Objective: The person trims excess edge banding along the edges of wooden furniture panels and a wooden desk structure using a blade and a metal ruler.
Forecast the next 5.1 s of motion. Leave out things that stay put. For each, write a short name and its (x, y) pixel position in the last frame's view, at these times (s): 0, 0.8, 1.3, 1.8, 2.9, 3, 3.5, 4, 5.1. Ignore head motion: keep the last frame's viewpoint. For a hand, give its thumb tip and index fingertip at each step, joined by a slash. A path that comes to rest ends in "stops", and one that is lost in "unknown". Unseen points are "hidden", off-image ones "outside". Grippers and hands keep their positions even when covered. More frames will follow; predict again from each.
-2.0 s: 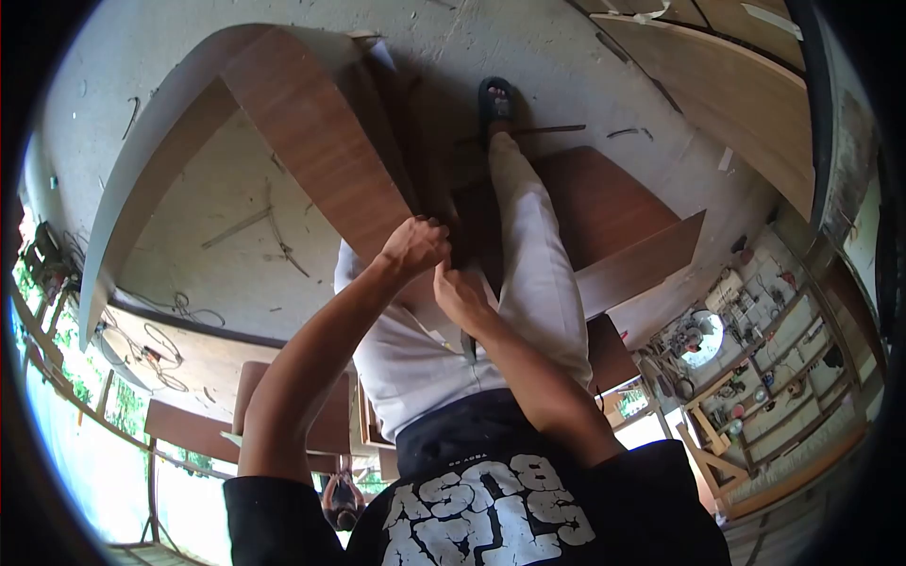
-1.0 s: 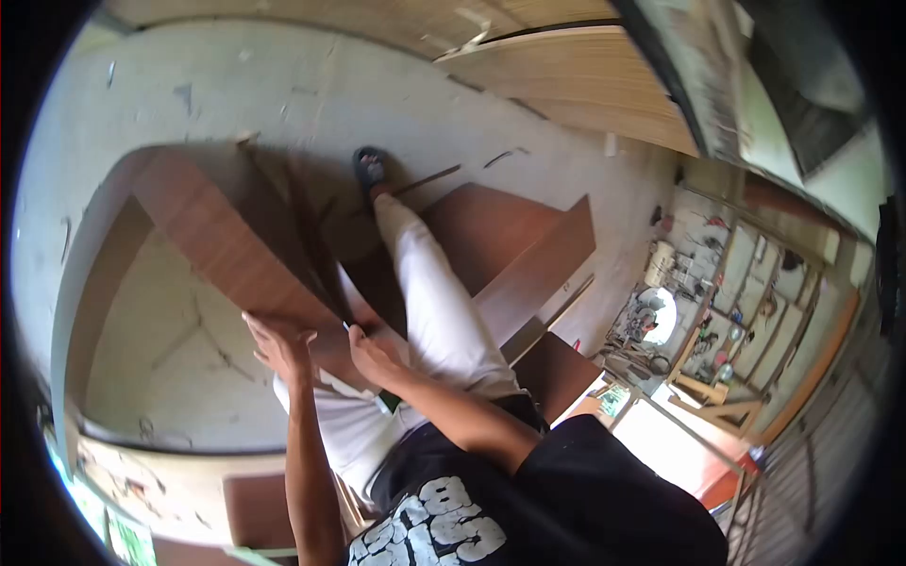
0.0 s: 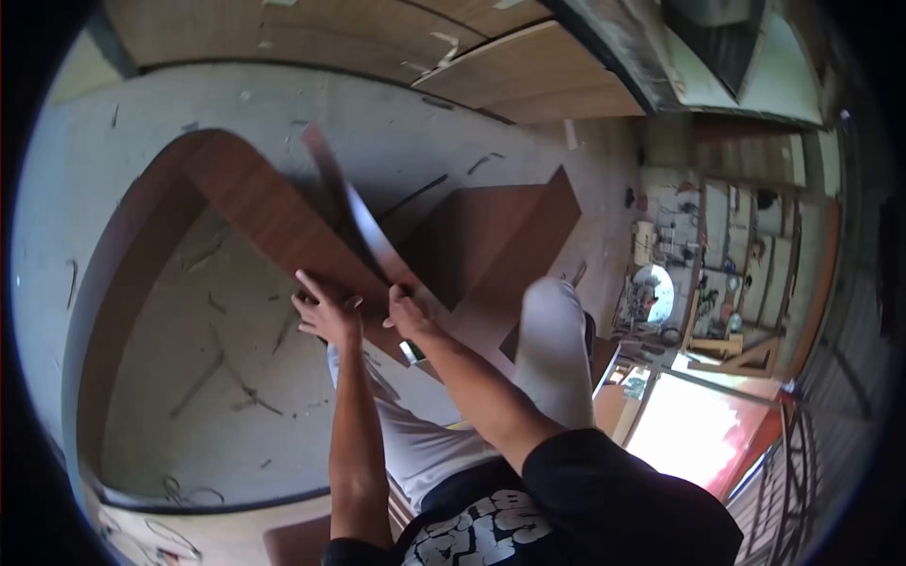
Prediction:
metal ruler blade with green end: (405, 333) (403, 324) (424, 327) (420, 318) (404, 316) (404, 315) (409, 290) (426, 328) (422, 327)
left hand: (353, 300)/(296, 275) (339, 300)/(299, 269) (383, 295)/(383, 290) (384, 291)/(380, 293) (383, 300)/(370, 291) (392, 300)/(372, 289) (391, 290)/(375, 276) (404, 319)/(394, 311) (404, 317)/(391, 314)
right hand: (385, 319)/(398, 299) (396, 310)/(395, 302) (418, 313)/(417, 316) (435, 334)/(426, 324) (419, 340)/(415, 314) (419, 337)/(415, 311) (416, 308)/(412, 287) (449, 350)/(441, 325) (445, 353)/(438, 327)

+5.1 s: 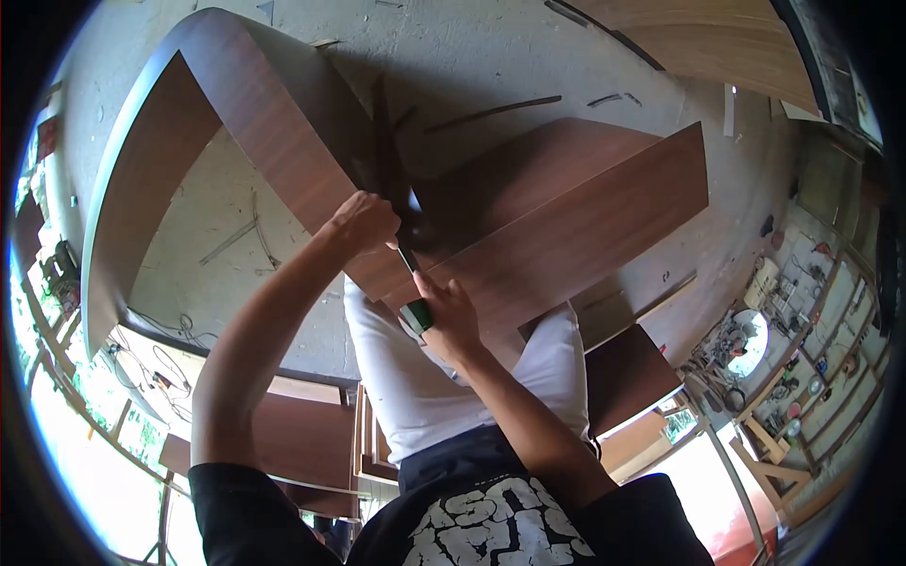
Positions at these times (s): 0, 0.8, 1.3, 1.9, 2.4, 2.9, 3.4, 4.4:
metal ruler blade with green end: (405, 260) (410, 267) (403, 259) (414, 268) (412, 260) (450, 283) (490, 300) (431, 260)
left hand: (389, 239)/(375, 229) (394, 259)/(385, 243) (388, 243)/(384, 233) (393, 261)/(389, 249) (393, 256)/(392, 249) (426, 247)/(359, 202) (497, 342)/(471, 306) (419, 266)/(356, 261)
right hand: (420, 304)/(421, 268) (426, 315)/(427, 285) (424, 299)/(421, 271) (437, 317)/(433, 291) (434, 321)/(430, 288) (485, 334)/(477, 308) (510, 388)/(532, 306) (450, 273)/(444, 260)

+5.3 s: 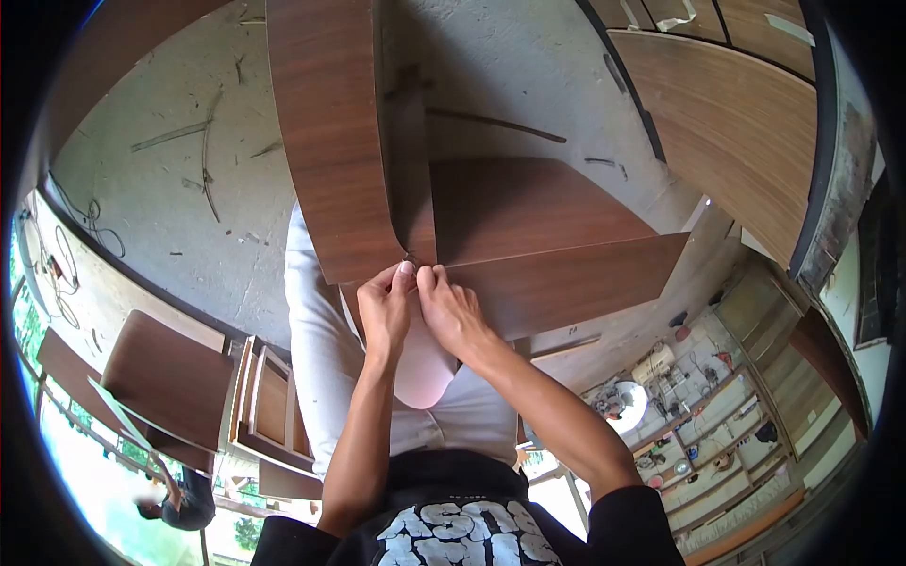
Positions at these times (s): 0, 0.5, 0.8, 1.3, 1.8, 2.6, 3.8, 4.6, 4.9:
metal ruler blade with green end: (412, 263) (419, 270) (424, 278) (430, 283) (432, 274) (427, 271) (428, 268) (537, 332) (525, 328)
left hand: (404, 260)/(410, 261) (408, 262)/(414, 270) (412, 272)/(420, 277) (406, 273)/(423, 282) (417, 267)/(427, 269) (413, 262)/(425, 268) (415, 254)/(426, 266) (418, 268)/(422, 256) (419, 276)/(422, 265)
right hand: (427, 286)/(429, 279) (433, 285)/(435, 277) (438, 295)/(441, 288) (448, 307)/(449, 294) (449, 298)/(449, 280) (440, 291)/(445, 286) (441, 283)/(444, 275) (481, 300)/(476, 287) (465, 294)/(462, 282)

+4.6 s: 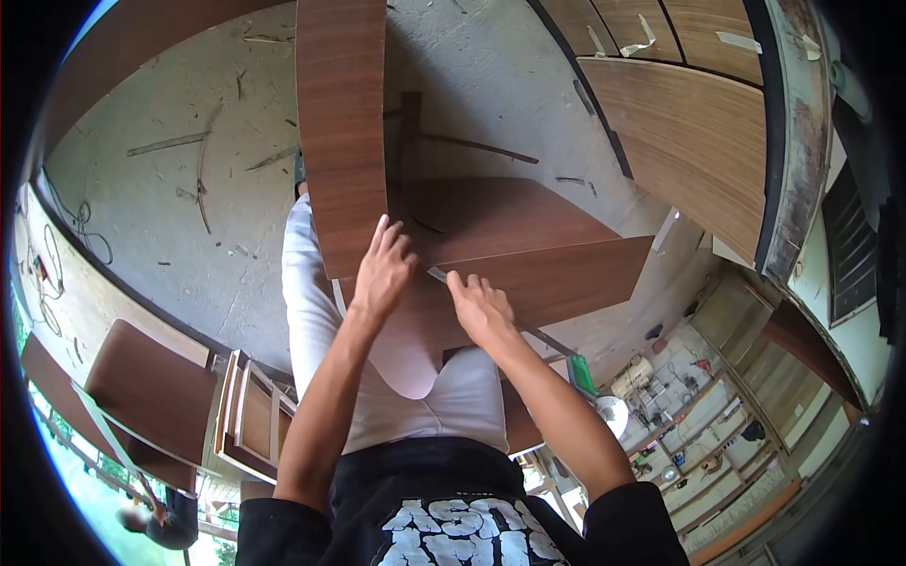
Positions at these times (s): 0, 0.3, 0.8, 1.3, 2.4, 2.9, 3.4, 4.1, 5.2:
metal ruler blade with green end: (517, 321) (506, 319) (504, 312) (519, 307) (530, 285) (572, 271) (590, 268) (594, 263) (600, 258)
left hand: (410, 265)/(413, 255) (411, 272)/(413, 263) (416, 270)/(417, 255) (427, 274)/(419, 276) (445, 268)/(439, 269) (445, 287)/(445, 257) (470, 288)/(480, 255) (464, 267)/(465, 256) (470, 282)/(462, 265)
right hand: (465, 295)/(461, 283) (451, 290)/(448, 279) (441, 276)/(441, 268) (453, 281)/(457, 278) (471, 269)/(476, 264) (514, 255)/(515, 249) (587, 281)/(598, 273) (587, 278)/(601, 261) (590, 273)/(606, 264)

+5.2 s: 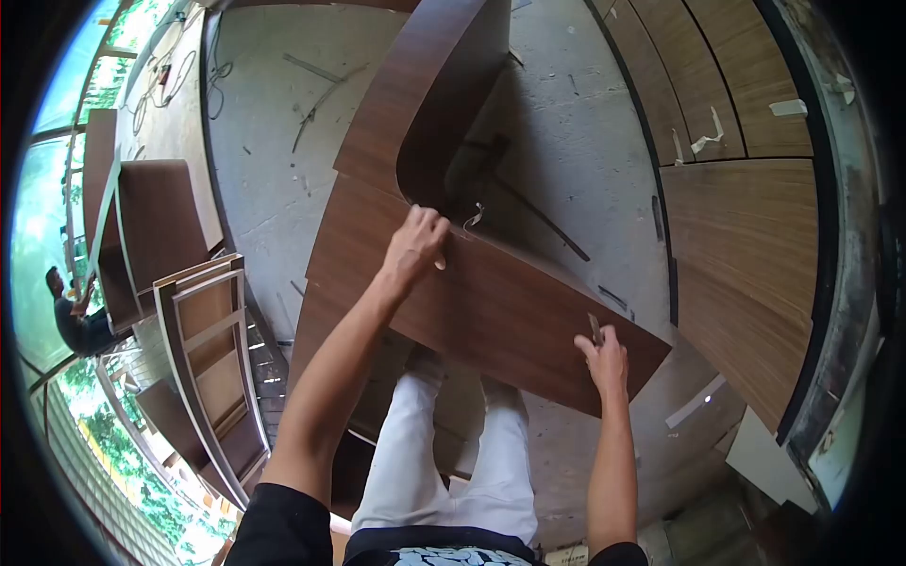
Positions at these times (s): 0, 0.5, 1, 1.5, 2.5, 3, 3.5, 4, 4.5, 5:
metal ruler blade with green end: (596, 331) (512, 263) (510, 278) (538, 292) (587, 314) (614, 330) (636, 342) (652, 350) (656, 352) (664, 368)
left hand: (443, 262)/(443, 232) (422, 237)/(422, 197) (426, 232)/(435, 234) (451, 239)/(453, 243) (502, 266)/(505, 267) (538, 281)/(538, 283) (568, 295)/(566, 297) (586, 307)/(585, 308) (596, 315)/(597, 308) (617, 327)/(616, 321)
right hand: (578, 341)/(600, 343) (465, 231)/(465, 219) (478, 258)/(481, 257) (493, 263)/(498, 262) (545, 286)/(549, 285) (575, 300)/(578, 297) (606, 317)/(608, 316) (627, 332)/(628, 330) (647, 344)/(647, 339) (644, 350)/(646, 347)

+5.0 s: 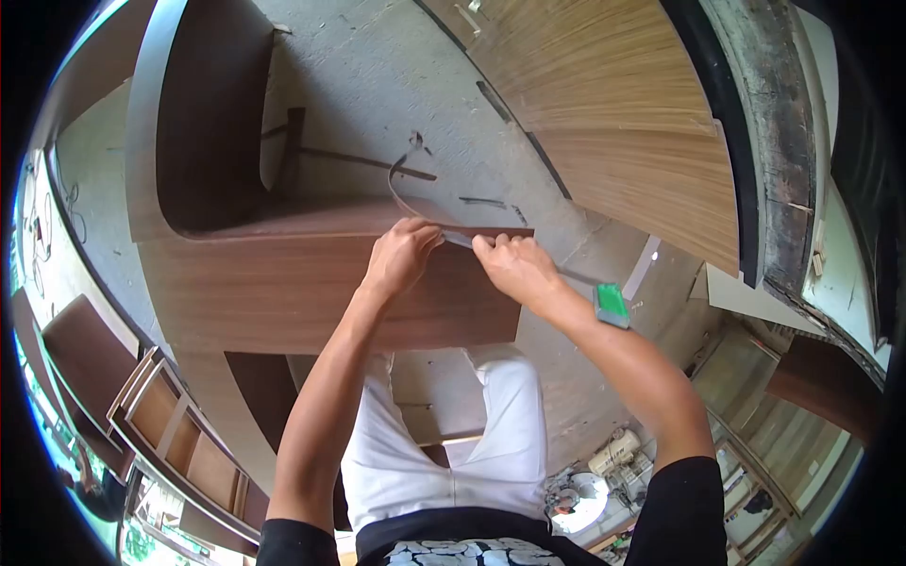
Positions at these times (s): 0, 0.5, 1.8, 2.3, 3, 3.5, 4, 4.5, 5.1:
metal ruler blade with green end: (531, 262) (544, 264) (537, 273) (531, 262) (549, 277) (547, 285) (531, 263) (532, 293) (532, 303)
left hand: (440, 242)/(438, 235) (451, 241)/(453, 236) (429, 244)/(428, 229) (431, 244)/(437, 230) (456, 243)/(459, 235) (464, 245)/(471, 238) (460, 253)/(457, 225) (477, 257)/(488, 242) (483, 248)/(492, 243)
right hand: (494, 251)/(494, 247) (506, 251)/(505, 248) (493, 261)/(486, 249) (482, 249)/(478, 242) (497, 260)/(496, 252) (505, 263)/(506, 258) (521, 262)/(523, 250) (514, 282)/(513, 269) (511, 277)/(513, 268)

